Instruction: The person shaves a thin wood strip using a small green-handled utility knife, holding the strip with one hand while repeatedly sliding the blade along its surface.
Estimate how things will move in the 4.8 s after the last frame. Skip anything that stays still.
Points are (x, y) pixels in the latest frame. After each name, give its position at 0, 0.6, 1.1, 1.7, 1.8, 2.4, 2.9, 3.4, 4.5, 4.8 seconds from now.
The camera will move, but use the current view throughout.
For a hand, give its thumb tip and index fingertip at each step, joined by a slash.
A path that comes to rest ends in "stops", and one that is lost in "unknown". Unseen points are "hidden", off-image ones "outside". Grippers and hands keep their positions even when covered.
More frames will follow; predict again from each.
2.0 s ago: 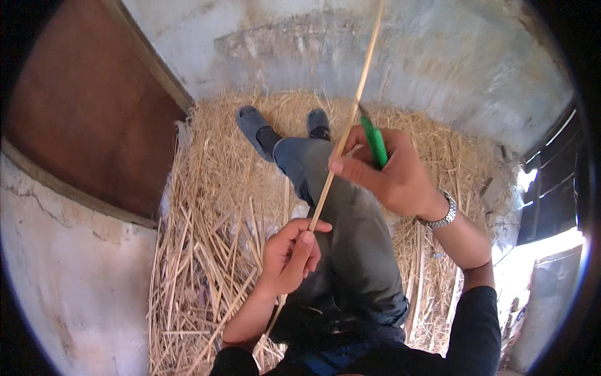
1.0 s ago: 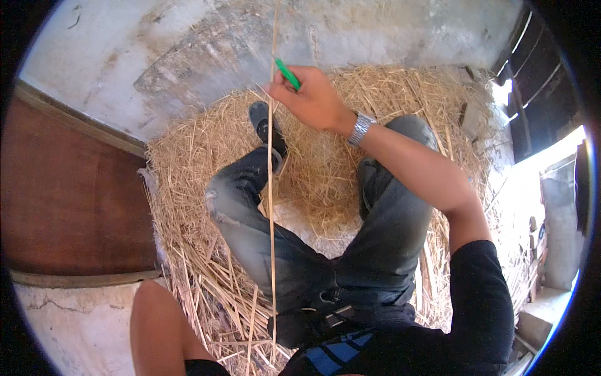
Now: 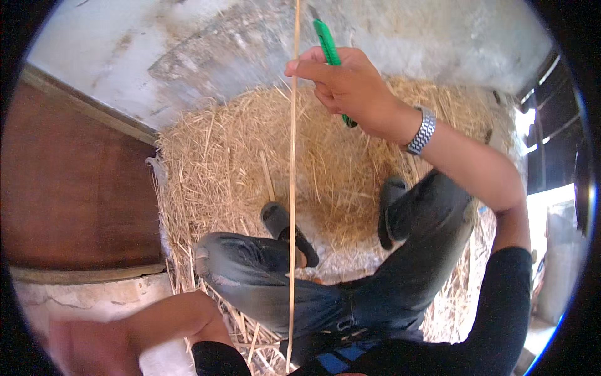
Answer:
thin wood strip: (293, 174) (279, 138) (279, 133) (277, 124) (267, 124) (273, 128) (280, 131) (282, 129) (285, 134) (286, 134)
green utility knife: (332, 62) (308, 80) (307, 77) (410, 29) (390, 29) (320, 62) (307, 82) (320, 64) (329, 64) (319, 78)
right hand: (296, 72)/(300, 87) (295, 84)/(308, 90) (298, 94)/(308, 92) (400, 8)/(393, 28) (371, 18)/(367, 38) (319, 65)/(320, 69) (300, 83)/(316, 83) (308, 71)/(321, 73) (306, 74)/(310, 77) (305, 90)/(310, 88)

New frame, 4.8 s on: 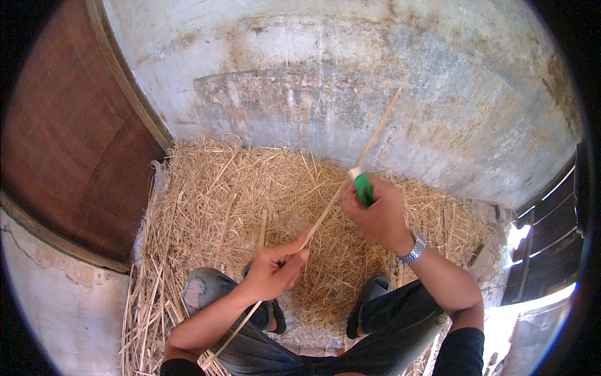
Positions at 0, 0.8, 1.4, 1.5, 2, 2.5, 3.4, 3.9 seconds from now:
thin wood strip: (313, 228) (299, 214) (294, 218) (300, 230) (307, 211) (318, 224) (296, 240) (291, 238)
green utility knife: (363, 188) (321, 217) (323, 210) (369, 155) (418, 158) (384, 177) (347, 198) (326, 211)
left hand: (306, 256)/(309, 229) (285, 245)/(294, 217) (287, 244)/(297, 218) (288, 252)/(302, 230) (281, 252)/(300, 232) (296, 258)/(312, 237) (291, 252)/(304, 236) (293, 252)/(303, 235)
right hand: (347, 195)/(351, 194) (320, 229)/(328, 221) (323, 210)/(338, 201) (363, 169)/(371, 167) (396, 155)/(391, 160) (356, 178)/(353, 187) (336, 213)/(349, 209) (338, 207)/(349, 203)

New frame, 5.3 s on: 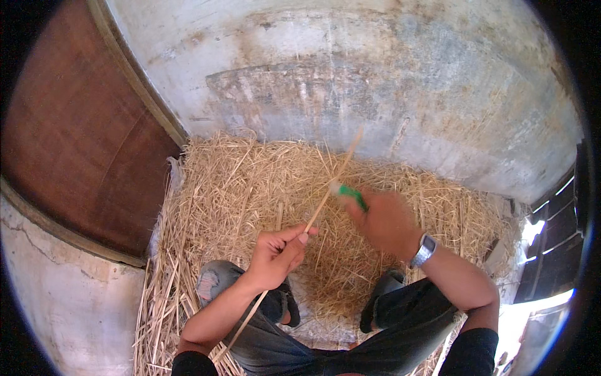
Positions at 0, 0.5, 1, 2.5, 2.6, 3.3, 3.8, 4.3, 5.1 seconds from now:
thin wood strip: (300, 243) (303, 245) (304, 246) (293, 245) (302, 249) (294, 249) (295, 244) (301, 252) (297, 255)
green utility knife: (352, 194) (372, 173) (388, 158) (342, 200) (392, 153) (353, 190) (375, 180) (401, 155) (383, 173)
left hand: (304, 239)/(317, 231) (306, 244)/(318, 236) (306, 248)/(317, 242) (302, 242)/(314, 235) (305, 249)/(316, 242) (306, 243)/(313, 228) (304, 244)/(310, 228) (308, 254)/(312, 239) (306, 251)/(307, 237)
right hand: (344, 210)/(361, 209) (361, 182)/(376, 187) (378, 171)/(391, 182) (342, 211)/(360, 210) (381, 160)/(391, 168) (347, 196)/(362, 195) (366, 186)/(376, 188) (388, 160)/(398, 173) (367, 184)/(382, 192)

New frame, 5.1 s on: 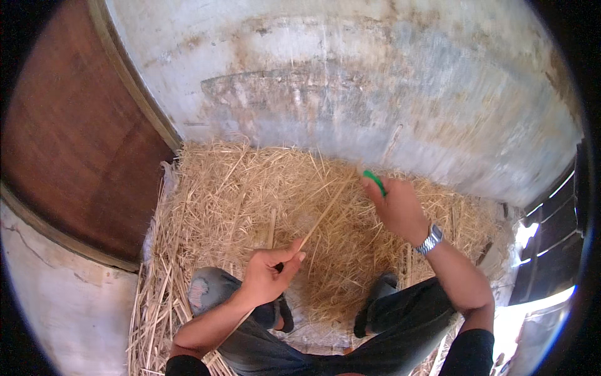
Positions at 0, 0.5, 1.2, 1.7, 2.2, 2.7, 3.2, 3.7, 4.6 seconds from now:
green utility knife: (375, 180) (343, 194) (342, 214) (340, 204) (406, 153) (377, 182) (344, 217) (338, 214) (372, 183)
left hand: (299, 257)/(299, 243) (298, 255)/(299, 246) (298, 257)/(299, 246) (294, 256)/(295, 246) (299, 262)/(303, 249) (308, 258)/(318, 245) (300, 251)/(312, 238) (293, 250)/(307, 245) (293, 247)/(309, 246)
right hand: (359, 191)/(374, 199) (350, 199)/(365, 205) (330, 231)/(348, 231) (325, 229)/(340, 223) (393, 155)/(392, 173) (350, 192)/(354, 201) (326, 230)/(336, 223) (329, 227)/(350, 225) (361, 192)/(367, 193)

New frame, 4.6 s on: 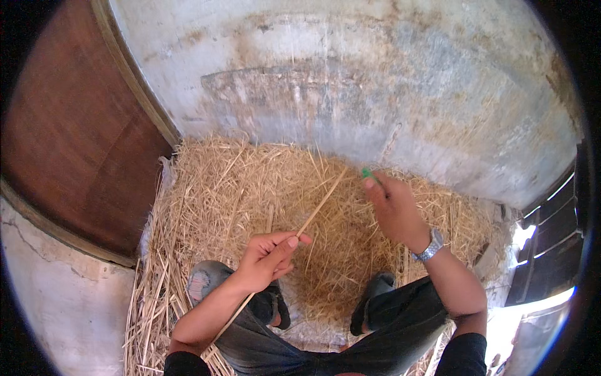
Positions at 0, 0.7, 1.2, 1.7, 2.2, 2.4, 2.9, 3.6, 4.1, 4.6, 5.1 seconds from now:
green utility knife: (372, 179) (410, 155) (323, 234) (396, 168) (354, 205) (361, 196) (336, 209) (351, 182) (388, 159) (359, 172) (342, 189)
left hand: (292, 241)/(308, 241) (288, 243)/(305, 249) (292, 239)/(307, 249) (287, 240)/(303, 253) (298, 242)/(313, 252) (299, 243)/(314, 251) (296, 234)/(311, 238) (298, 236)/(312, 237) (292, 244)/(306, 243) (298, 245)/(309, 239) (296, 241)/(299, 228)
right hand: (361, 187)/(367, 189) (400, 158)/(405, 166) (321, 244)/(341, 239) (386, 165)/(388, 178) (329, 221)/(333, 220) (333, 211)/(336, 214) (335, 216)/(355, 213) (344, 194)/(357, 192) (381, 160)/(389, 173) (349, 185)/(366, 192) (340, 197)/(361, 193)

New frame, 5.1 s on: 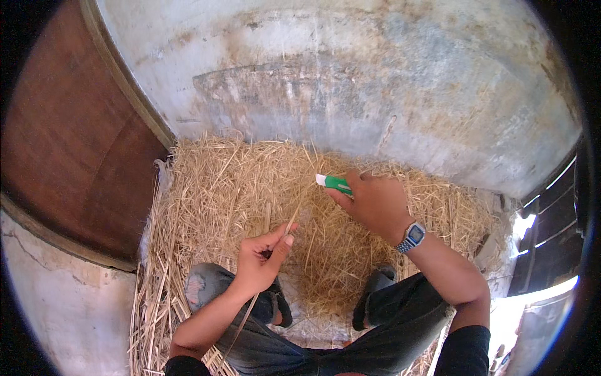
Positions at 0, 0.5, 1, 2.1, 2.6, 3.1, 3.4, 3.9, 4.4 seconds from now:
thin wood strip: (273, 258) (270, 264) (275, 259) (273, 260) (277, 258) (274, 257) (274, 259) (287, 254) (285, 255)
green utility knife: (337, 184) (332, 192) (311, 233) (313, 201) (319, 222) (314, 221) (369, 142) (340, 198) (343, 189)
left hand: (292, 239)/(295, 225) (290, 240)/(290, 224) (292, 244)/(296, 229) (291, 237)/(296, 226) (293, 240)/(304, 229) (287, 231)/(301, 228) (290, 233)/(305, 235) (300, 236)/(315, 236) (300, 236)/(312, 228)
right hand: (335, 193)/(356, 188) (329, 200)/(351, 194) (310, 238)/(331, 234) (310, 215)/(335, 207) (321, 219)/(341, 223) (314, 225)/(327, 222) (365, 149)/(375, 168) (320, 206)/(323, 212) (333, 199)/(345, 203)

